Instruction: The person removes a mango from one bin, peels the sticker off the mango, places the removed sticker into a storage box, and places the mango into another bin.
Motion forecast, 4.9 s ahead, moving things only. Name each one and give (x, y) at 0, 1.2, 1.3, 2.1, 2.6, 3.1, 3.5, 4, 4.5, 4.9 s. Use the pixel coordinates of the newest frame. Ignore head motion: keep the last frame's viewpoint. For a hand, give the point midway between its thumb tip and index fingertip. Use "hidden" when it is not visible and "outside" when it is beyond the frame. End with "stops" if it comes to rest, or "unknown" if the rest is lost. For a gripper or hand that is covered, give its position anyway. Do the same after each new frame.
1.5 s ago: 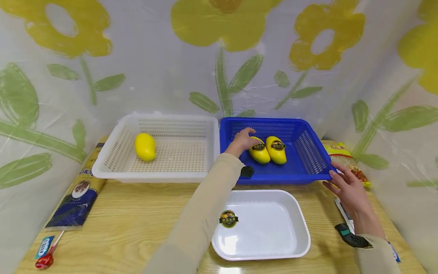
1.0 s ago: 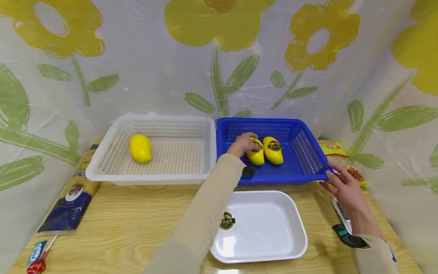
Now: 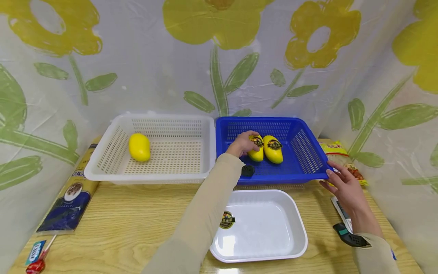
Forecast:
yellow mango: (255, 149) (261, 142) (263, 140) (259, 137) (238, 158) (217, 189) (197, 205) (183, 223) (182, 222) (181, 218)
round black and gold sticker: (257, 142) (262, 135) (264, 134) (261, 134) (238, 157) (215, 189) (194, 205) (182, 220) (182, 218) (181, 214)
left hand: (253, 142) (259, 136) (262, 135) (257, 135) (236, 157) (214, 189) (193, 204) (180, 219) (181, 217) (180, 213)

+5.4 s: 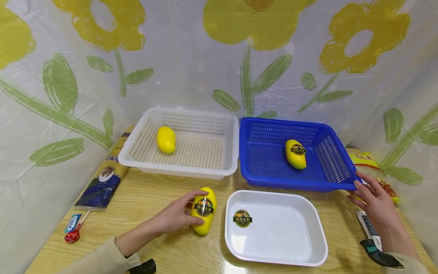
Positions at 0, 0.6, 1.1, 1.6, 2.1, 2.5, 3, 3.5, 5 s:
right hand: (347, 175) (347, 174) (323, 160) (233, 191) (208, 198) (206, 201) stops

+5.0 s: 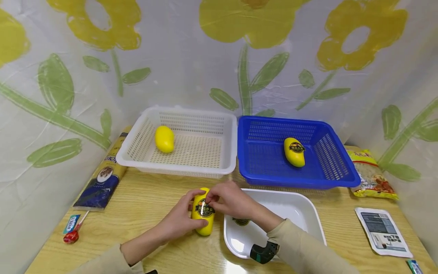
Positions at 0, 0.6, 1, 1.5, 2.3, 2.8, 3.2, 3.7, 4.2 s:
round black and gold sticker: (204, 208) (203, 211) (229, 203) (254, 213) (265, 223) (263, 221) stops
right hand: (204, 202) (205, 208) (228, 198) (251, 209) (258, 215) (256, 212) (256, 214) (258, 216) (257, 221)

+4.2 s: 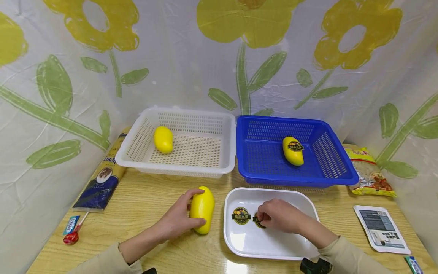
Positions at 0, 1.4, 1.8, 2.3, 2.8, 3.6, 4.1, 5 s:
yellow mango: (202, 210) (202, 210) (200, 208) (201, 208) (193, 208) (197, 208) (194, 207) (188, 193)
left hand: (201, 205) (201, 204) (197, 202) (198, 201) (150, 161) (121, 150) stops
right hand: (257, 220) (260, 219) (249, 216) (243, 209) (222, 188) (192, 199) (179, 206) (179, 198)

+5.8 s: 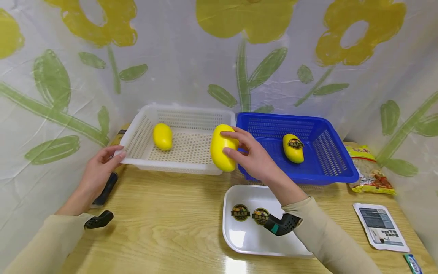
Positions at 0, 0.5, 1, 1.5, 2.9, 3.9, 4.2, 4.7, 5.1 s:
yellow mango: (224, 148) (210, 133) (203, 135) (202, 145) (205, 147) stops
right hand: (218, 142) (201, 127) (195, 129) (194, 139) (194, 135) (247, 157) (282, 160) (346, 163) (343, 164)

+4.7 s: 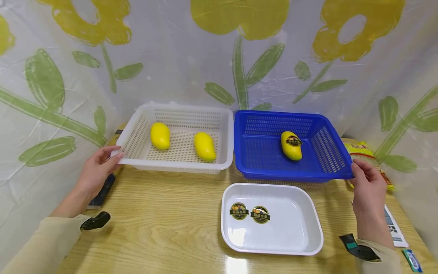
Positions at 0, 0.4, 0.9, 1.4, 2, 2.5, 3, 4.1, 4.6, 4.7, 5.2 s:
left hand: (119, 152) (120, 152) (119, 152) (119, 151) (124, 137) (144, 127) (208, 116) (286, 131) (291, 141) (291, 142) (294, 144)

